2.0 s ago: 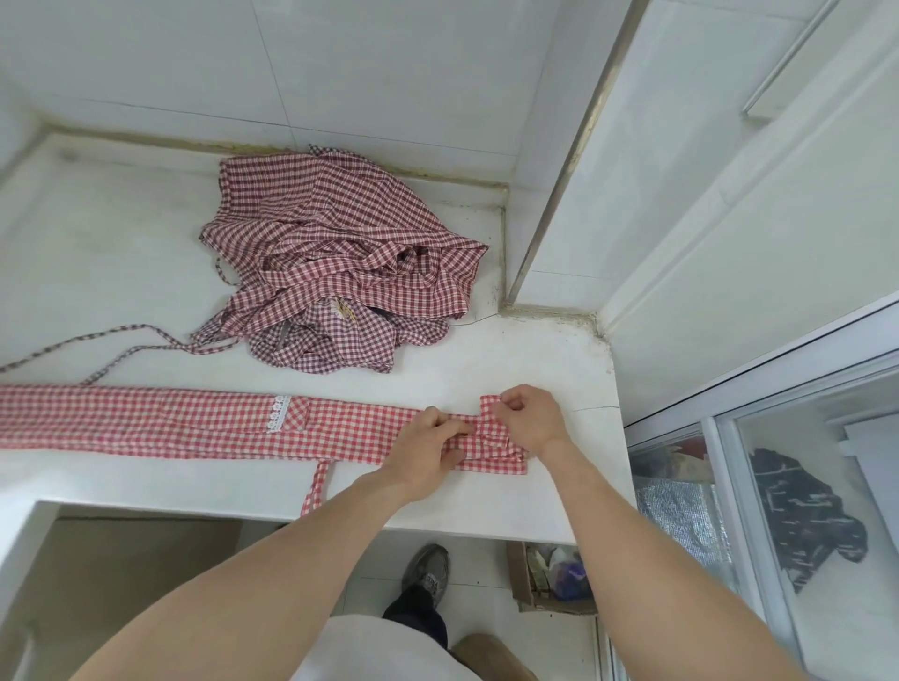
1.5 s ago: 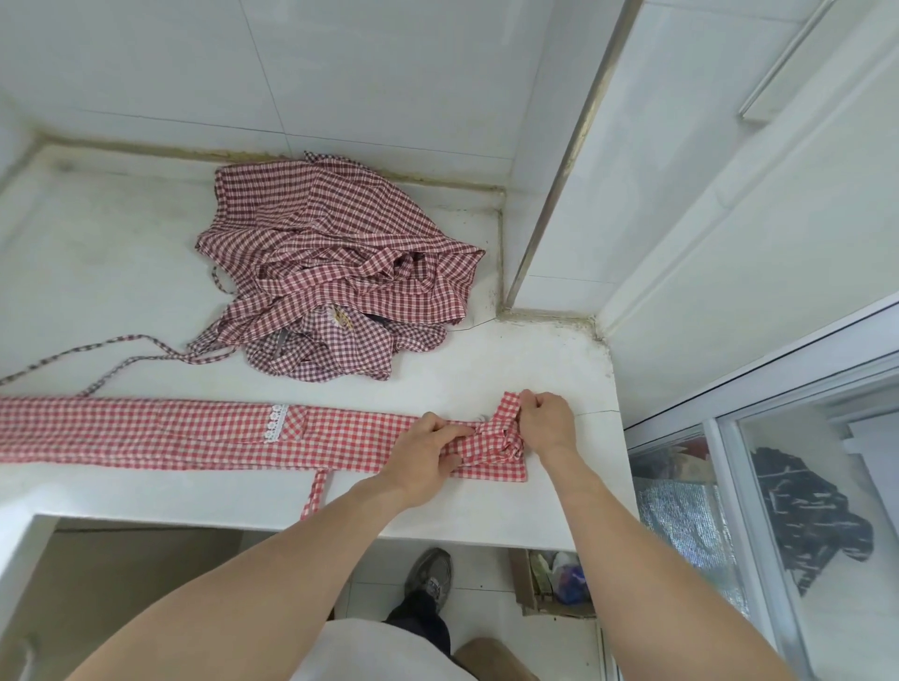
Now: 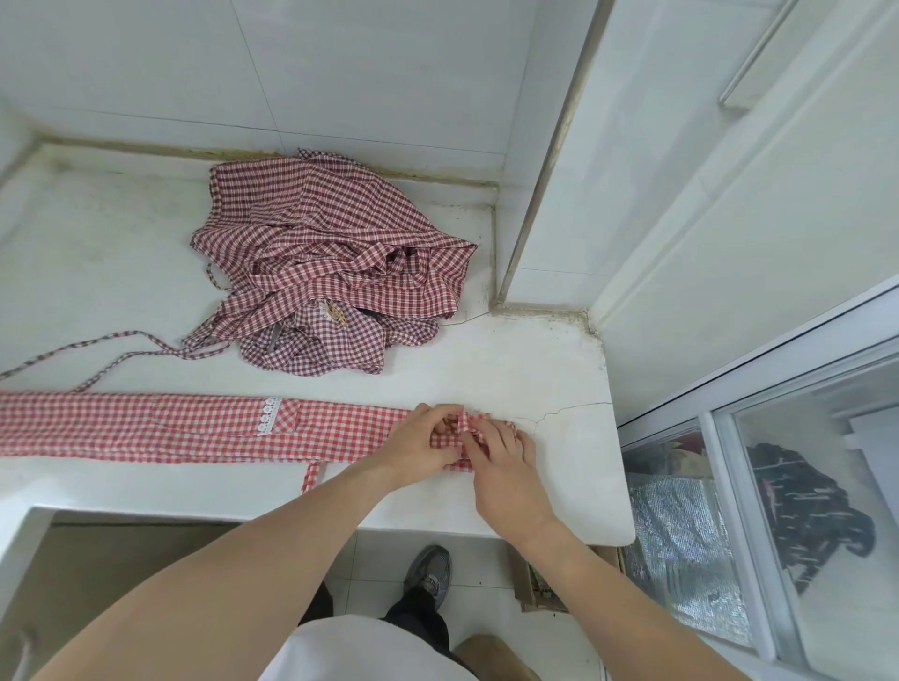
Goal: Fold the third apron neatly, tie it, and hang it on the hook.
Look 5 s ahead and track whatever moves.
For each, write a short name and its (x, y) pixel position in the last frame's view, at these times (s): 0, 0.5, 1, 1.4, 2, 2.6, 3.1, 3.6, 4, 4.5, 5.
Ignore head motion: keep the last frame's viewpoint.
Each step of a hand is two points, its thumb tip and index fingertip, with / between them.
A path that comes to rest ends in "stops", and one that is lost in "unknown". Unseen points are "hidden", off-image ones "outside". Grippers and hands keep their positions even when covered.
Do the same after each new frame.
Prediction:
bright red gingham apron: (253, 427) (259, 431) (246, 431) (192, 435) (102, 428) (132, 425) (125, 430) (264, 427) (293, 398) (285, 392) (287, 367)
left hand: (457, 449)/(465, 410) (459, 426)/(458, 432) (448, 435)/(446, 430) (399, 424)/(405, 425) (323, 386)/(330, 408) (284, 415)/(302, 401) (287, 425)/(281, 399) (324, 377)/(335, 354) (338, 329)/(349, 336) (320, 275)/(355, 310) (314, 298)/(329, 267)
right hand: (483, 479)/(467, 432) (488, 433)/(515, 426) (461, 438)/(472, 438) (405, 404)/(414, 407) (319, 389)/(311, 405) (342, 437)/(388, 432) (338, 419)/(347, 423) (317, 381)/(346, 356) (346, 324)/(356, 313) (358, 303)/(328, 277) (376, 344)/(370, 281)

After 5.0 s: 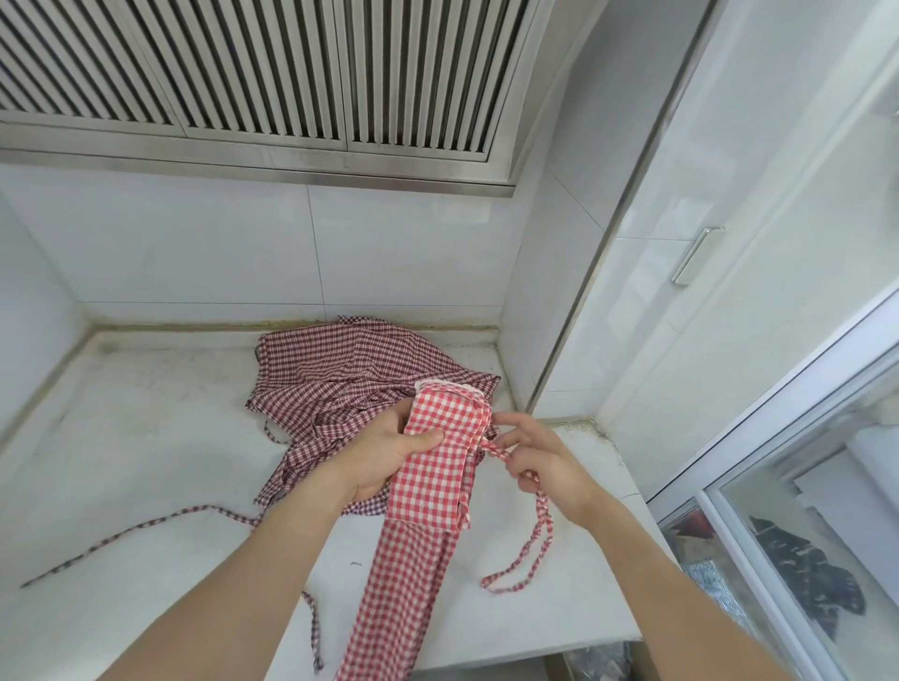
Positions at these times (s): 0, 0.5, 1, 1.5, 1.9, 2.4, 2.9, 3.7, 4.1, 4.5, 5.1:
bright red gingham apron: (428, 498) (449, 468) (448, 459) (445, 453) (446, 444) (441, 432) (448, 431) (457, 437) (452, 434) (457, 442) (458, 427)
left hand: (446, 438)/(445, 412) (458, 410)/(456, 390) (454, 387)/(462, 382) (445, 380)/(440, 371) (456, 372)/(450, 382) (465, 366)/(444, 350) (473, 372)/(463, 343) (486, 356)/(489, 347) (472, 342)/(470, 338) (469, 394)/(466, 364) (473, 372)/(467, 351)
right hand: (504, 467)/(486, 419) (442, 483)/(479, 405) (438, 477)/(453, 447) (438, 478)/(450, 429) (438, 467)/(456, 430) (450, 429)/(462, 411) (470, 399)/(474, 385) (464, 407)/(467, 383) (465, 401)/(468, 377) (483, 394)/(477, 408) (469, 431)/(476, 362)

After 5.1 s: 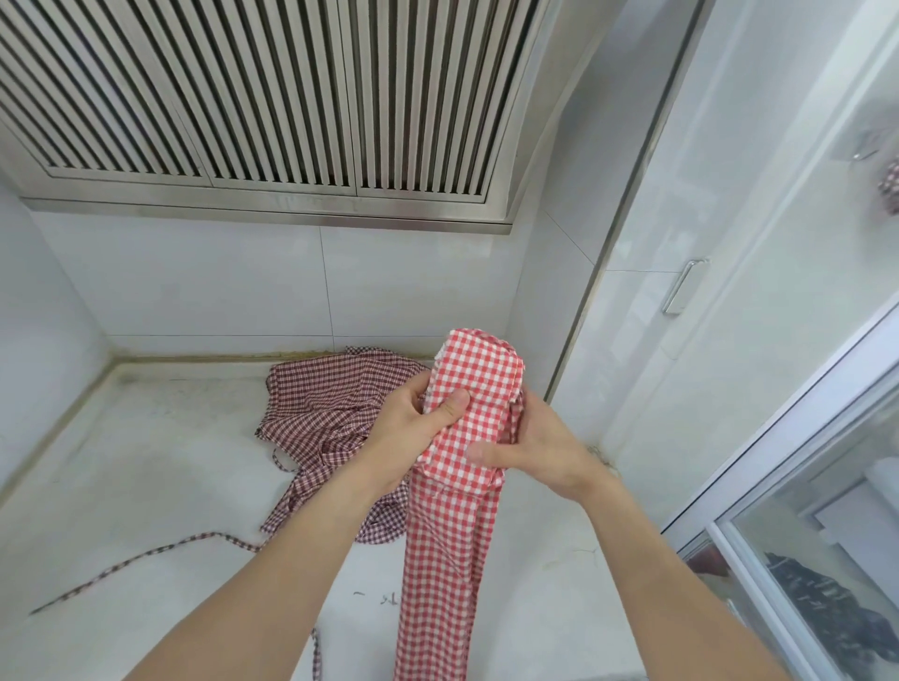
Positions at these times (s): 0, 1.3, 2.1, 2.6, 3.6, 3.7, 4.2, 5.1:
bright red gingham apron: (457, 449) (462, 446) (437, 457) (437, 460) (453, 404) (450, 404) (445, 417) (446, 479)
left hand: (470, 396)/(466, 377) (462, 406)/(464, 394) (440, 458)/(442, 435) (441, 446)/(458, 441) (455, 397)/(461, 394) (457, 407)/(463, 408) (436, 415)/(461, 433) (400, 421)/(452, 463)
right hand: (467, 452)/(475, 387) (469, 409)/(468, 384) (501, 462)/(490, 430) (440, 461)/(441, 446) (454, 426)/(459, 403) (454, 425)/(458, 403) (445, 436)/(443, 408) (480, 461)/(469, 430)

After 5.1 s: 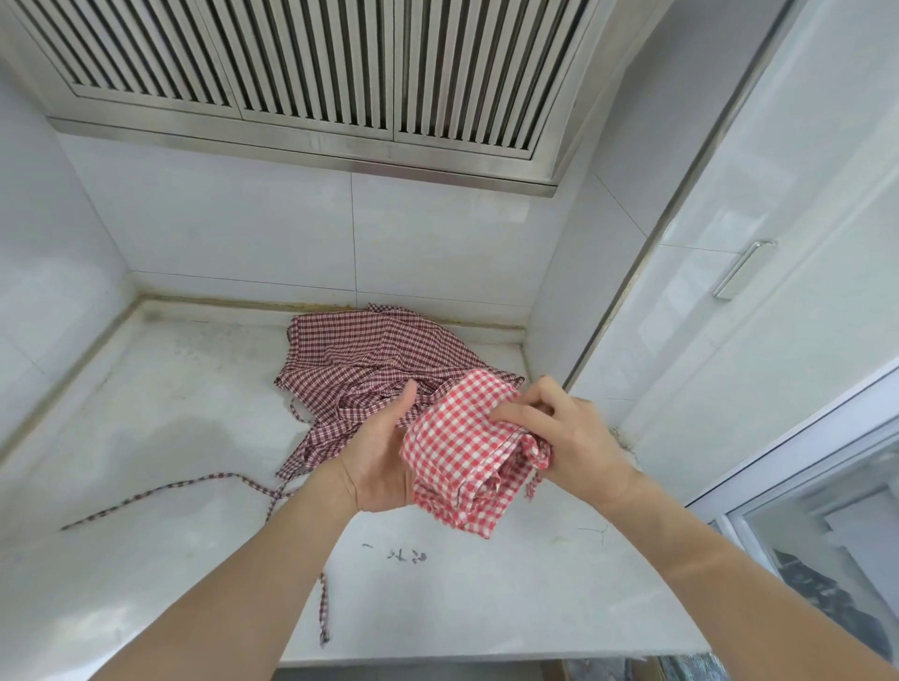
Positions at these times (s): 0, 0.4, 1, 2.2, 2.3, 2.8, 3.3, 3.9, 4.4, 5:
bright red gingham apron: (466, 449) (446, 454) (425, 447) (401, 426) (401, 424) (422, 433) (426, 440) (454, 436) (451, 469) (434, 600)
left hand: (424, 385)/(473, 433) (443, 461)/(454, 443) (428, 429)/(452, 433) (406, 404)/(421, 412) (408, 400)/(419, 408) (431, 414)/(443, 419) (435, 420)/(448, 423) (449, 403)/(475, 422) (453, 434)/(439, 444) (430, 537)/(440, 508)
right hand: (502, 434)/(495, 402) (523, 441)/(531, 423) (466, 450)/(472, 451) (487, 464)/(492, 470) (497, 466)/(493, 466) (468, 428)/(490, 421) (472, 437)/(482, 437) (471, 433)/(465, 439) (451, 442)/(453, 450) (427, 553)/(432, 576)

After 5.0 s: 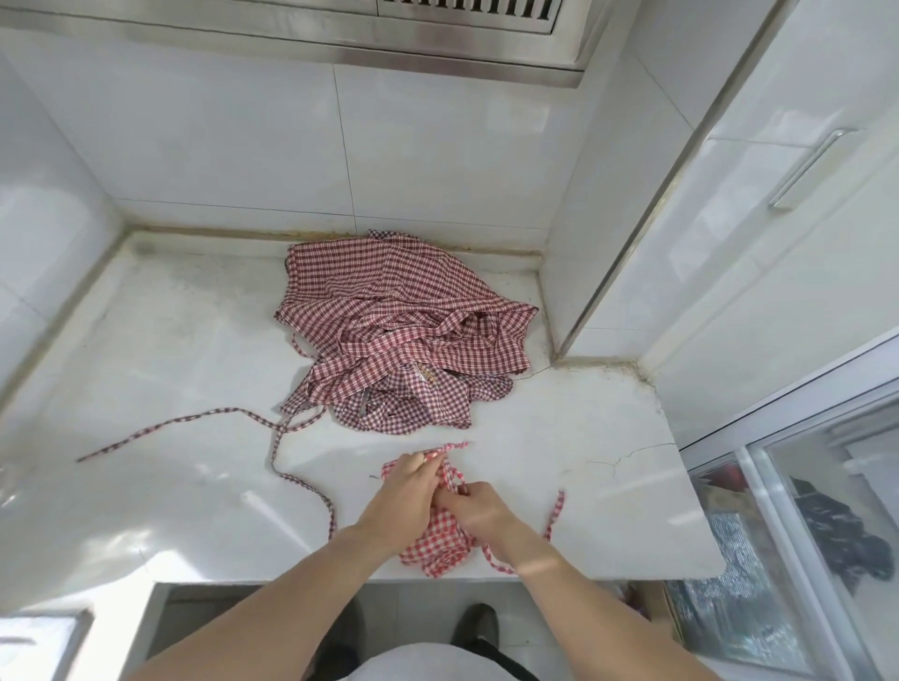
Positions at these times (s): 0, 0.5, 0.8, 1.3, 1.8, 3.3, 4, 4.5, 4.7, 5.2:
bright red gingham apron: (438, 531) (446, 530) (444, 533) (432, 539) (415, 528) (410, 518) (404, 516) (414, 514) (415, 516) (422, 527)
left hand: (435, 472)/(445, 443) (465, 496)/(454, 450) (470, 498)/(457, 458) (453, 509)/(462, 467) (416, 451)/(424, 426) (411, 464)/(412, 447) (407, 459)/(398, 477) (406, 454)/(408, 436) (415, 471)/(412, 473) (399, 474)/(419, 483)
right hand: (431, 488)/(436, 508) (594, 362)/(594, 370) (500, 459)/(504, 483) (474, 445)/(464, 456) (434, 471)/(419, 474) (418, 448)/(418, 477) (406, 462)/(403, 459) (432, 442)/(427, 461) (433, 450)/(424, 459) (422, 498)/(424, 484)

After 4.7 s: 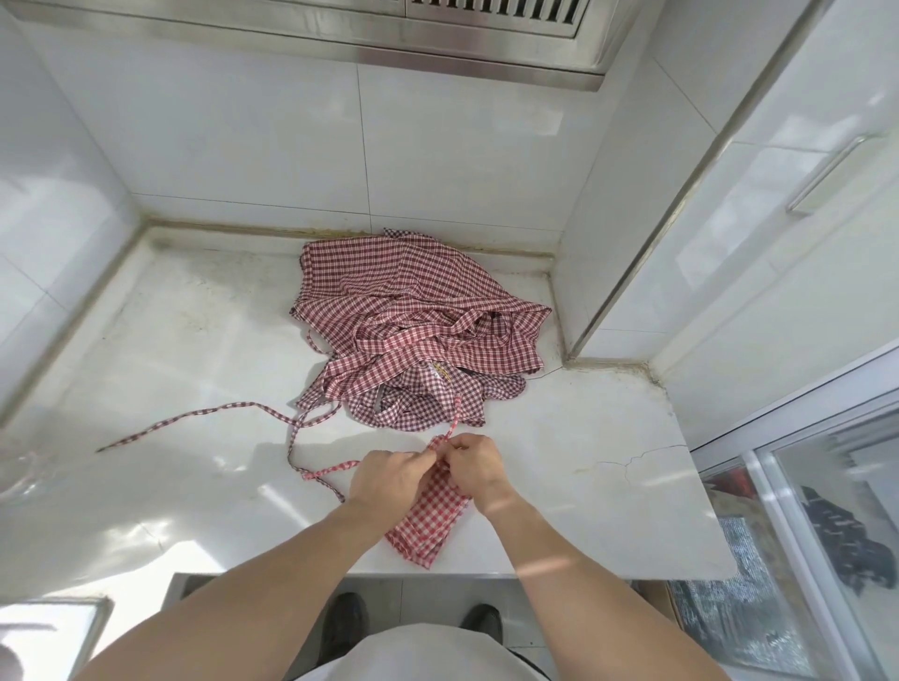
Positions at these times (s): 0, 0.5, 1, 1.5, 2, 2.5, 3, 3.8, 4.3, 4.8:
bright red gingham apron: (431, 511) (438, 522) (436, 524) (442, 535) (451, 517) (467, 507) (484, 515) (481, 508) stops
left hand: (431, 466)/(428, 469) (415, 469)/(435, 478) (438, 471)/(441, 483) (438, 482)/(439, 487) (446, 491)/(435, 490) (449, 486)/(424, 482) (465, 499)/(453, 473) (472, 506)/(433, 506) (451, 462)/(431, 487) (463, 452)/(473, 463)
right hand: (448, 447)/(439, 454) (439, 493)/(441, 479) (439, 481)/(435, 484) (438, 492)/(439, 494) (454, 487)/(458, 504) (486, 464)/(509, 502) (526, 483)/(527, 492) (509, 489)/(519, 497) (504, 478)/(510, 489) (498, 479)/(495, 486)

